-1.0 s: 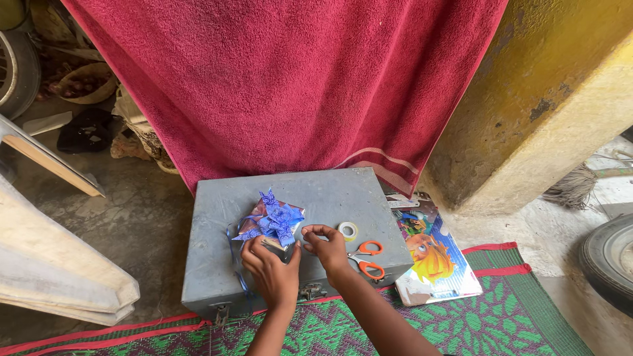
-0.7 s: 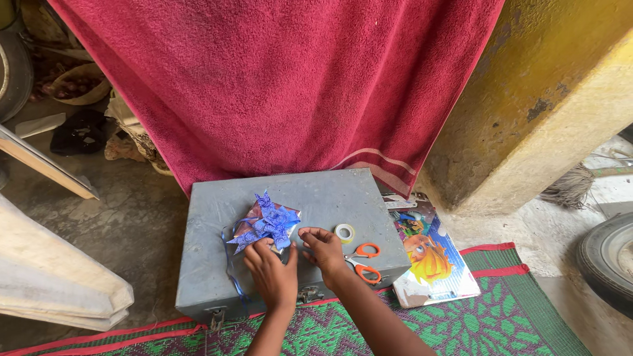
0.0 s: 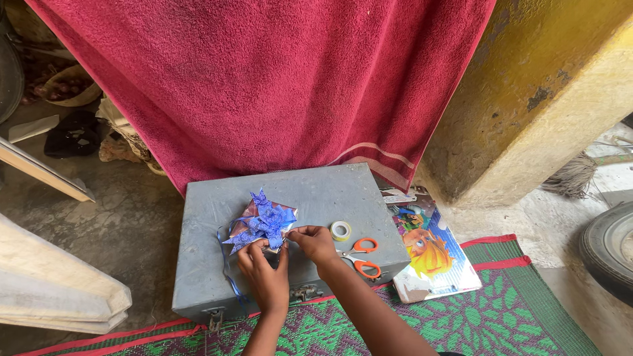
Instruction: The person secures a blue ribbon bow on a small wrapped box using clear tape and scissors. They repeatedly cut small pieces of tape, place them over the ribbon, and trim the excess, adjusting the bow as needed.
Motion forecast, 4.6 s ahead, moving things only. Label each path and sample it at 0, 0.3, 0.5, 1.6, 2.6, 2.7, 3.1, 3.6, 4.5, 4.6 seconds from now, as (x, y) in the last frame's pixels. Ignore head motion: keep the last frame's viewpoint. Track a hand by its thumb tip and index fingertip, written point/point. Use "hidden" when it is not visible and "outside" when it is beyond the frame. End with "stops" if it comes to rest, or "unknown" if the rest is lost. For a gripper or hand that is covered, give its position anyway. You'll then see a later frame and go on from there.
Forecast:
left hand: (286, 246)/(266, 243) (286, 245)/(265, 243) (286, 245)/(264, 244) (285, 247)/(265, 243) (279, 253)/(256, 250) stops
right hand: (289, 234)/(290, 236) (291, 233)/(293, 236) (286, 232)/(287, 235) (283, 236)/(285, 236) (293, 235)/(306, 229) (291, 235)/(306, 230) (291, 239)/(302, 233) (302, 234)/(306, 232) (304, 226)/(303, 202) (305, 226)/(302, 201)

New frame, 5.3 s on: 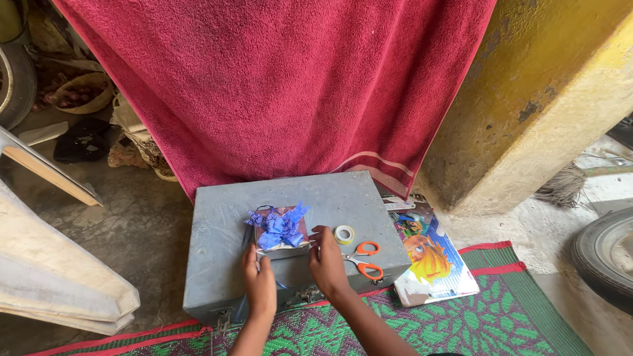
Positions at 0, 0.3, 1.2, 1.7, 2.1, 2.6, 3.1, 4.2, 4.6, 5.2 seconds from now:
orange-handled scissors: (359, 259) (359, 259) (355, 260) (359, 261) (365, 264) (369, 273) (372, 285) stops
left hand: (264, 255)/(255, 242) (258, 260)/(248, 245) (329, 263)/(320, 256) (329, 252)/(323, 244) (328, 257)/(329, 251) (324, 258)/(333, 248) (324, 254)/(330, 244) (328, 267)/(335, 254) stops
right hand: (315, 246)/(314, 231) (312, 254)/(313, 241) (368, 273)/(367, 251) (374, 271)/(371, 256) (378, 273)/(378, 257) (375, 287)/(380, 264) (370, 300)/(381, 284) (372, 292)/(382, 294) stops

